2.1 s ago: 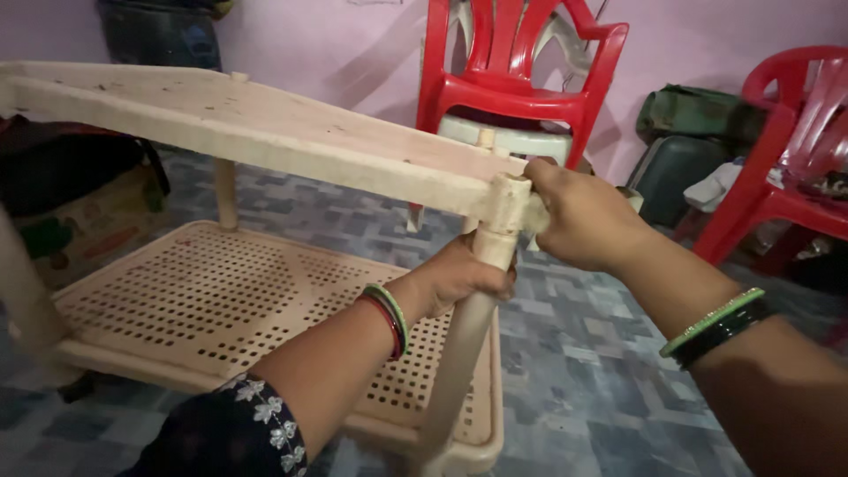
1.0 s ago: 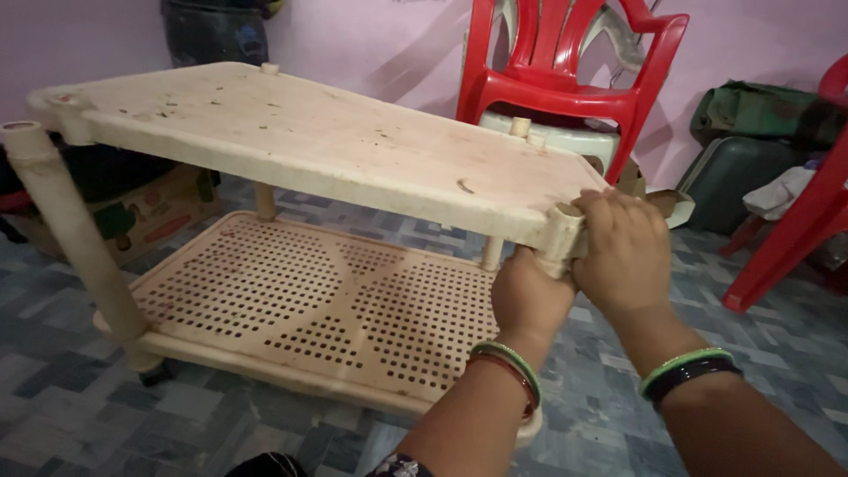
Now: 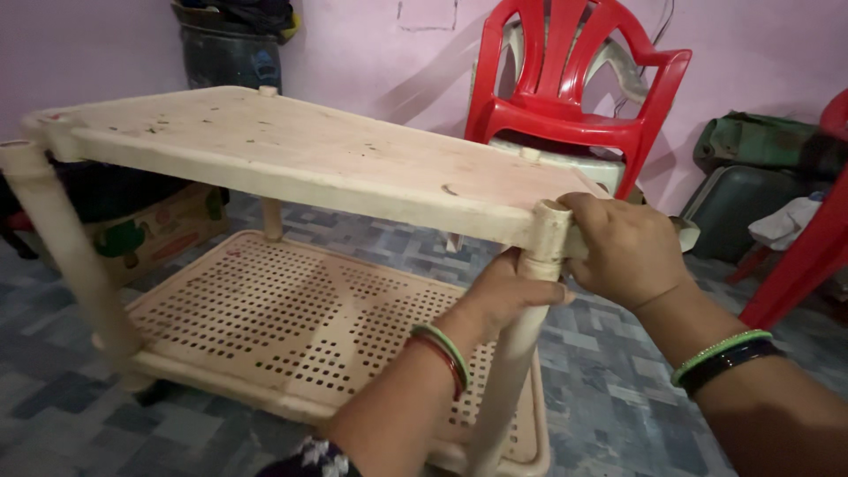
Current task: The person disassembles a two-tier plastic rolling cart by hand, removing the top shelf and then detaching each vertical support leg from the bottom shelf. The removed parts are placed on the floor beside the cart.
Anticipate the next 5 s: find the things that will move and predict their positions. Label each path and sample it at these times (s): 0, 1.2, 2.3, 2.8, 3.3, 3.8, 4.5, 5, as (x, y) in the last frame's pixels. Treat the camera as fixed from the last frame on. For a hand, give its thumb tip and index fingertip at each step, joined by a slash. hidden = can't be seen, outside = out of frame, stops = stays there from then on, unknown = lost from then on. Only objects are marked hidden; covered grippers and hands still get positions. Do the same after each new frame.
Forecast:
cream plastic tube leg: (510, 371) (511, 375) (547, 279) (544, 277) (509, 378) (537, 288) (542, 278) (510, 379)
left hand: (566, 295)/(567, 262) (558, 311)/(558, 282) (567, 283)/(528, 269) (567, 293)/(545, 261) (546, 315)/(560, 290) (560, 309)/(533, 280) (568, 281)/(537, 256) (559, 301)/(559, 281)

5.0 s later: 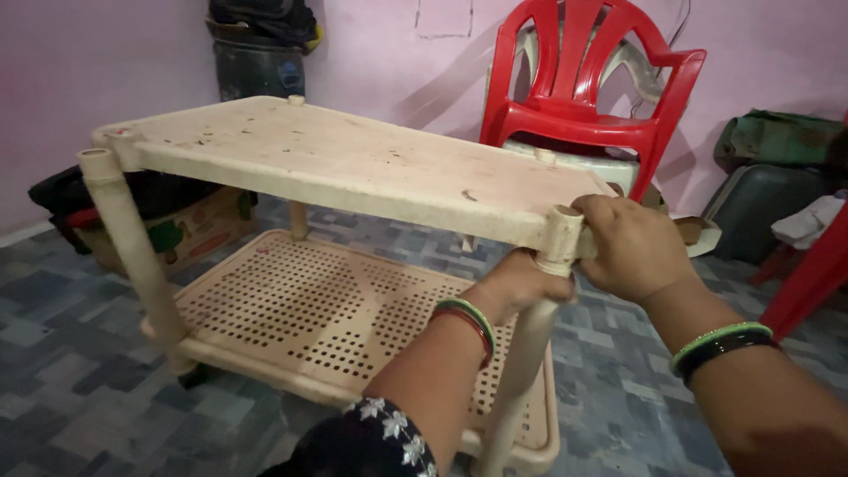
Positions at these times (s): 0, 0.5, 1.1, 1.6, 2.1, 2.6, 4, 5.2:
cream plastic tube leg: (521, 371) (519, 369) (556, 277) (553, 271) (523, 367) (554, 273) (523, 370) (521, 362)
left hand: (567, 296)/(568, 277) (573, 293)/(565, 264) (590, 280)/(539, 260) (581, 276)/(549, 258) (570, 301)/(578, 270) (579, 280)/(540, 248) (578, 284)/(554, 247) (569, 301)/(579, 274)

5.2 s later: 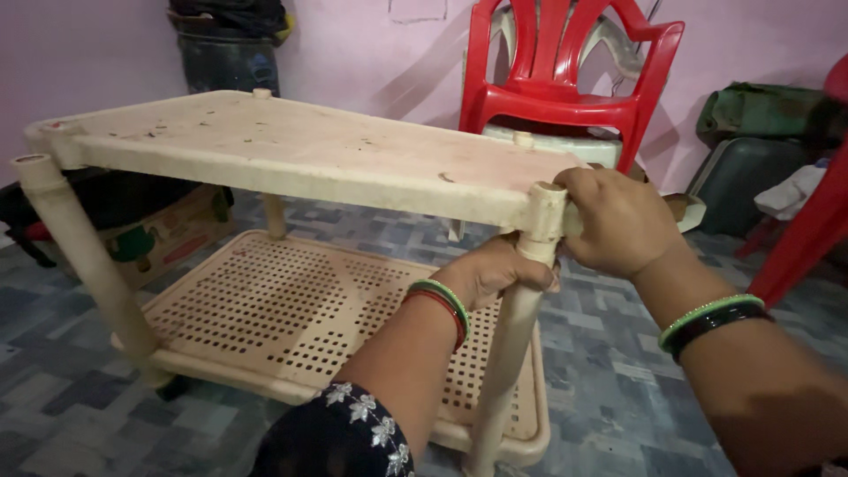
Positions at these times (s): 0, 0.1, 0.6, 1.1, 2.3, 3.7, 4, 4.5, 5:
cream plastic tube leg: (506, 351) (510, 352) (510, 356) (510, 360) (511, 369) (505, 357) stops
left hand: (551, 286)/(561, 259) (558, 285)/(565, 252) (523, 274)/(516, 260) (497, 224)/(538, 182) (500, 229)/(517, 205) (497, 202)/(513, 168) (501, 196)/(512, 174) (499, 206)/(510, 183) (498, 204)/(508, 184)
right hand: (564, 225)/(563, 183) (562, 227)/(563, 183) (570, 226)/(561, 187) (571, 239)/(563, 196) (517, 273)/(517, 258) (507, 235)/(519, 232) (527, 247)/(520, 221) (516, 246)/(509, 243) (515, 246)/(511, 245)

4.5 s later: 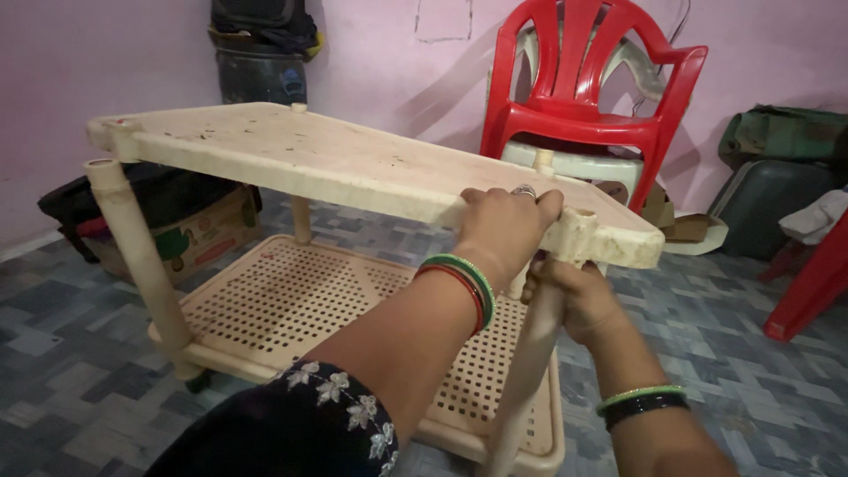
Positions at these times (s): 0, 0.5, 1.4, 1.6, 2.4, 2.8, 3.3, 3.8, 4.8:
cream plastic tube leg: (526, 371) (524, 373) (521, 375) (520, 377) (519, 377) (520, 377) (520, 383) (521, 377) (513, 387)
left hand: (526, 227)/(536, 205) (524, 225)/(534, 206) (522, 239)/(535, 209) (524, 230)/(537, 209) (523, 232)/(538, 206) (519, 246)/(542, 213) (520, 248)/(544, 212) (526, 231)/(539, 208) (524, 229)/(536, 212)
right hand: (540, 266)/(533, 263) (540, 267)/(535, 265) (529, 264)/(539, 261) (545, 291)/(537, 270) (533, 286)/(530, 281) (531, 280)/(537, 280) (525, 279)/(546, 278) (539, 275)/(534, 263) (522, 277)/(544, 275)

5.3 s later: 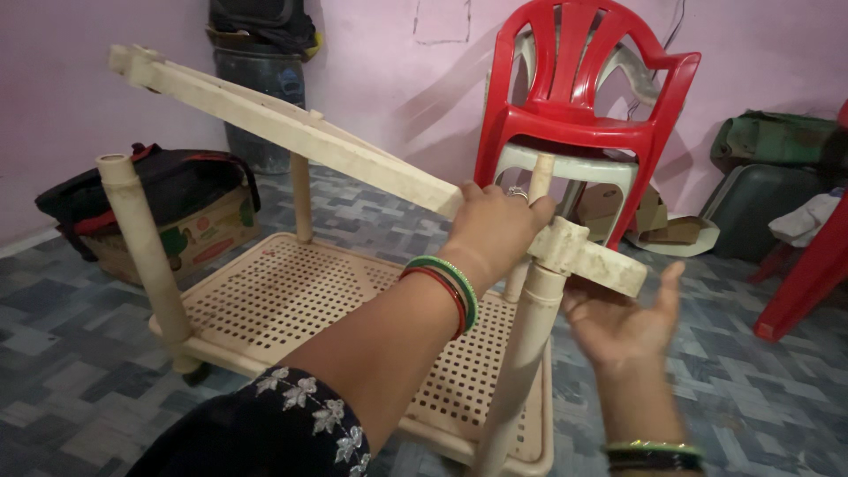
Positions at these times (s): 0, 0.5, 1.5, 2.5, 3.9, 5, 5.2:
cream solid plastic shelf: (364, 164) (367, 167) (386, 174) (402, 172) (490, 154) (581, 190) (585, 195)
left hand: (520, 227)/(530, 211) (523, 259)/(525, 214) (404, 193)/(401, 186) (425, 180)/(421, 172) (540, 218)/(523, 193) (658, 284)/(643, 251) (653, 294)/(639, 257)
right hand: (682, 268)/(606, 252) (634, 245)/(612, 239) (650, 247)/(622, 225) (708, 254)/(667, 217) (720, 394)/(673, 347) (687, 442)/(673, 415) (661, 452)/(648, 425)

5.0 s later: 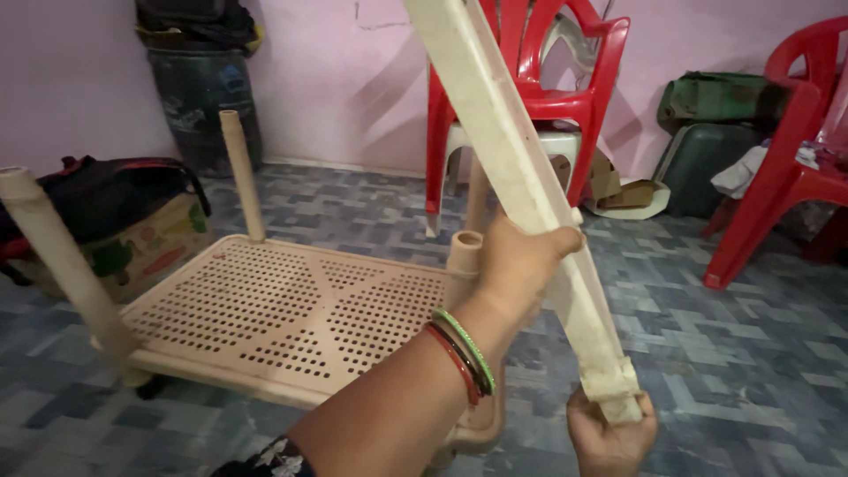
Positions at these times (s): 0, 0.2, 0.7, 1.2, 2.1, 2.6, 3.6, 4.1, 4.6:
cream solid plastic shelf: (514, 152) (520, 157) (544, 180) (530, 217) (522, 255) (535, 292) (561, 238) (583, 224) (560, 220)
left hand: (579, 237)/(566, 207) (578, 248)/(565, 213) (583, 290)/(574, 258) (567, 298)/(558, 260) (559, 328)/(545, 300) (560, 342)/(547, 323) (589, 341)/(558, 298) (567, 304)/(545, 268) (541, 61)/(530, 85)
right hand: (637, 384)/(624, 361) (618, 397)/(604, 373) (583, 389)/(575, 393) (600, 397)/(585, 391) (571, 437)/(591, 434) (590, 400)/(584, 399) (539, 243)/(580, 210) (585, 247)/(622, 212) (578, 282)/(617, 261)

